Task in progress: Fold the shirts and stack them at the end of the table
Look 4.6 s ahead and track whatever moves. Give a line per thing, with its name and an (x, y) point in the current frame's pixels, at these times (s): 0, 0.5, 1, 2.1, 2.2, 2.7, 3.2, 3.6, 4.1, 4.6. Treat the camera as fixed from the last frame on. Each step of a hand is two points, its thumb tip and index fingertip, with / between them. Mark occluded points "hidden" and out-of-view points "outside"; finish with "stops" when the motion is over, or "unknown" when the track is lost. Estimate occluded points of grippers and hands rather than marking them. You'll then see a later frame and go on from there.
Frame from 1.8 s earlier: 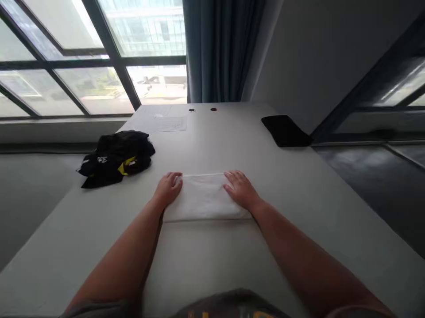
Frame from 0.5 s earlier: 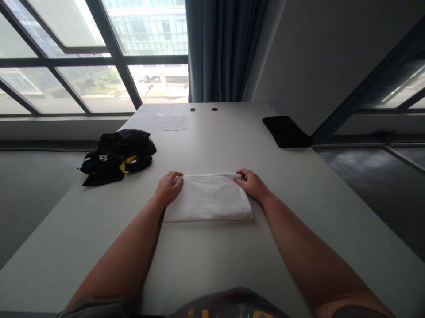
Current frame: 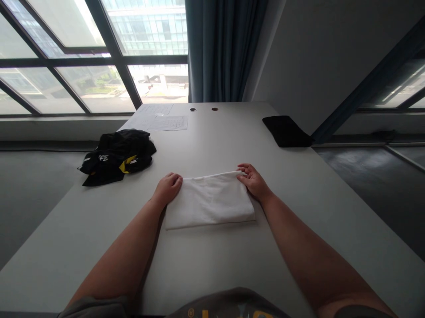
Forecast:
right hand: (237, 177)/(238, 168) (236, 177)/(231, 176) stops

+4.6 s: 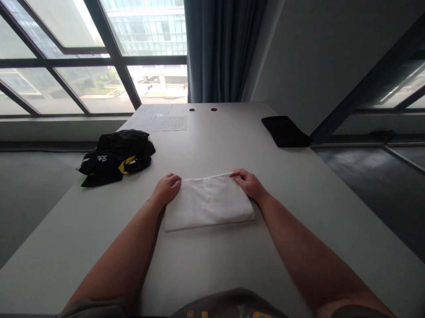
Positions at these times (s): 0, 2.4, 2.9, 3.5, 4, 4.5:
folded white shirt: (209, 201) (256, 108) (285, 116) (288, 126) stops
left hand: (179, 180)/(183, 183) (179, 180)/(179, 182) (178, 178)/(179, 181) (178, 178)/(178, 180) (178, 178)/(179, 180) (138, 167)/(132, 159)
right hand: (235, 178)/(231, 176) (270, 80)/(270, 88) (302, 114)/(307, 104) (299, 144)/(306, 140) (273, 151)/(285, 146) (239, 176)/(238, 166)

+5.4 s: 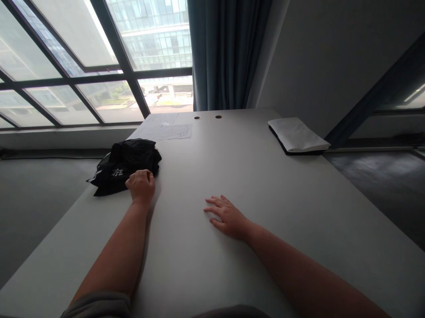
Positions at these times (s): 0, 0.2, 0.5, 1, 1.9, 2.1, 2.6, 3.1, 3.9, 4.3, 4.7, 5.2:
black T-shirt with LIFE print: (127, 173) (140, 176) (172, 182) (181, 184) (208, 189) (210, 188) (204, 188) (204, 188) (196, 187) (214, 181) (211, 179) (210, 176)
plain dark gray shirt: (133, 151) (133, 151) (133, 151) (133, 151) (133, 151) (133, 151) (133, 151) (129, 165) stops
left hand: (151, 175)/(151, 174) (171, 179)/(171, 178) (201, 200)/(202, 197) (166, 178)/(158, 170) (189, 186)/(192, 185) (189, 184)/(193, 184) (159, 179)/(157, 177) (153, 177)/(148, 174) (158, 176)/(159, 174) (165, 182)/(164, 175) (179, 184)/(183, 173) (168, 177)/(168, 177)
right hand: (212, 221)/(203, 212) (212, 221)/(203, 213) (219, 205)/(213, 195) (214, 215)/(205, 210) (218, 203)/(214, 189) (217, 207)/(212, 194) (219, 207)/(214, 202) (219, 207)/(215, 203) (233, 196)/(236, 198) (268, 175)/(270, 173) (229, 198)/(224, 186) (240, 184)/(239, 187)

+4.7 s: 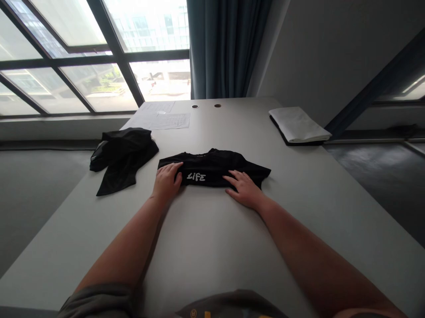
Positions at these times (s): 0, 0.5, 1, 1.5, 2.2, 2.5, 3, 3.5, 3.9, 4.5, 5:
black T-shirt with LIFE print: (211, 170) (211, 166) (216, 163) (219, 157) (221, 160) (216, 164) (211, 163) (210, 162) (216, 171) (228, 196) (225, 198)
left hand: (179, 174)/(182, 163) (167, 168)/(166, 168) (161, 166)/(158, 168) (197, 178)/(197, 162) (203, 169)/(198, 161) (191, 170)/(190, 164) (192, 171)/(193, 165) (205, 185)/(210, 183) (213, 197)/(221, 202) (231, 223)/(224, 229) (210, 189)/(212, 183)
right hand: (229, 188)/(224, 176) (241, 174)/(240, 177) (248, 171)/(246, 170) (237, 180)/(234, 167) (235, 182)/(231, 165) (234, 183)/(228, 173) (235, 180)/(235, 169) (234, 181)/(227, 174) (247, 169)/(241, 168) (254, 169)/(253, 166) (233, 185)/(228, 174)

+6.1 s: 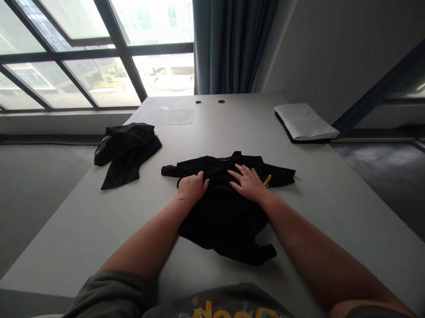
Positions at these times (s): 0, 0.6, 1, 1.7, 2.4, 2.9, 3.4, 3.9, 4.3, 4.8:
black T-shirt with LIFE print: (224, 201) (227, 199) (224, 197) (217, 189) (216, 190) (220, 187) stops
left hand: (208, 179)/(202, 174) (214, 182)/(207, 169) (212, 169)/(200, 159) (200, 149)/(190, 143) (197, 146)/(192, 141) (198, 147)/(189, 141) (192, 148)/(185, 143) (180, 156)/(172, 151) (167, 172)/(158, 165) (197, 188)/(197, 188)
right hand: (230, 182)/(228, 170) (230, 163)/(234, 153) (231, 168)/(233, 157) (205, 202)/(201, 185) (218, 184)/(213, 172) (240, 156)/(245, 148) (248, 146)/(254, 141) (249, 145)/(255, 140) (254, 147)/(256, 143) (220, 185)/(215, 176)

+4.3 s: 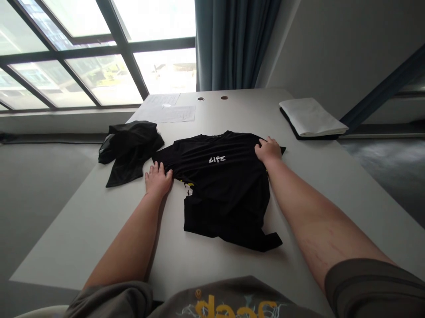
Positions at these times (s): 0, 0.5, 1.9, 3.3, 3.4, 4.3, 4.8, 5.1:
black T-shirt with LIFE print: (224, 185) (224, 186) (222, 194) (227, 176) (228, 176) (228, 187) (229, 192) (230, 192)
left hand: (170, 170)/(161, 163) (200, 187)/(201, 186) (191, 228)/(187, 234) (208, 155)/(205, 146) (207, 159)/(206, 150) (187, 239)/(191, 241) (174, 250)/(172, 251) (166, 246)/(170, 242)
right hand: (257, 144)/(260, 140) (224, 183)/(218, 174) (242, 157)/(246, 149) (251, 138)/(255, 132) (250, 138)/(254, 132) (265, 230)/(258, 218) (289, 263)/(295, 254) (304, 265)/(297, 256)

